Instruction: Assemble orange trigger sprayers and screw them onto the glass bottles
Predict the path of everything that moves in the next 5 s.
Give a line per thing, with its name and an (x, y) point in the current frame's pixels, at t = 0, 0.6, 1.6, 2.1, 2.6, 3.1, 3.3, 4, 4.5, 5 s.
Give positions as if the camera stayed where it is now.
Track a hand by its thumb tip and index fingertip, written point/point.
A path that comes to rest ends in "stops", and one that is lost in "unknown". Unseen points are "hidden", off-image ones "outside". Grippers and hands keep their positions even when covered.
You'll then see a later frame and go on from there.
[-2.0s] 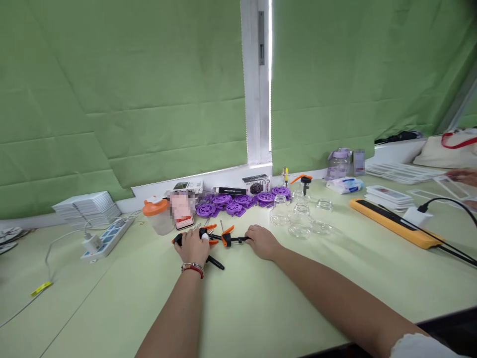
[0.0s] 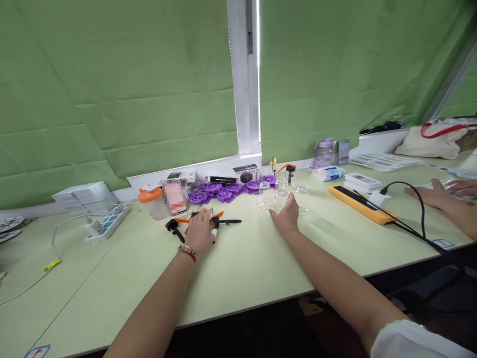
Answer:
clear glass bottle: (278, 209) (275, 209) (239, 224) stops
left hand: (212, 229)/(211, 210) (220, 229)/(224, 220) (219, 235)/(219, 219) (220, 228)/(223, 221) (212, 219)/(219, 224) (215, 220)/(222, 224) stops
right hand: (272, 209)/(291, 192) (268, 215)/(279, 201) (253, 227)/(242, 214) (250, 231)/(240, 216) (246, 235)/(240, 217) (246, 236)/(246, 211) (248, 230)/(247, 212) (249, 225)/(246, 212) stops

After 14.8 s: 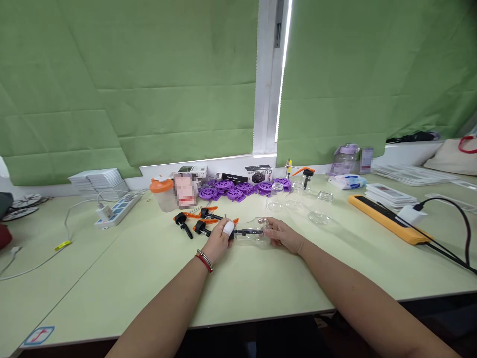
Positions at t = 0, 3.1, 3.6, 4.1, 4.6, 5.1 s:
orange and black trigger sprayer: (232, 231) (239, 189) stops
orange and black trigger sprayer: (200, 227) (203, 229) (203, 230) (208, 231) (208, 232) (213, 227)
clear glass bottle: (254, 232) (240, 205) stops
clear glass bottle: (320, 219) (320, 219) (320, 219) (320, 219) (317, 218) (264, 208)
left hand: (235, 224)/(235, 227) (203, 221)/(199, 211) (204, 222)/(199, 212) (212, 228)/(207, 219) (216, 237)/(216, 222) (220, 236)/(221, 223)

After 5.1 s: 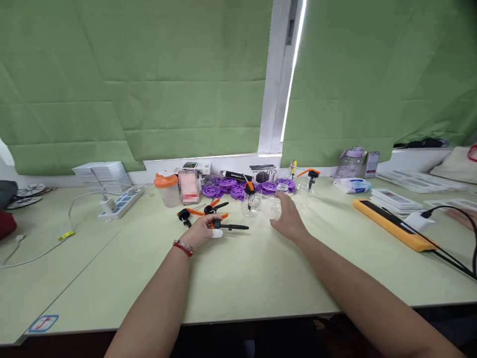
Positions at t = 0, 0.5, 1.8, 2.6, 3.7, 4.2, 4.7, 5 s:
orange and black trigger sprayer: (218, 225) (218, 226) (220, 217) (230, 224) (232, 225) (229, 223) stops
clear glass bottle: (269, 208) (257, 214) (267, 222) (257, 224) (257, 226) (254, 225) stops
left hand: (224, 233)/(224, 221) (222, 231)/(224, 222) (228, 224)/(225, 211) (239, 231)/(237, 217) (238, 232)/(238, 218) (235, 229)/(236, 217) stops
right hand: (274, 218)/(274, 196) (260, 225)/(260, 203) (275, 213)/(272, 207) (266, 218)/(263, 210) (267, 224)/(263, 215) (268, 221)/(262, 214) (267, 221)/(262, 216) (266, 225)/(260, 220)

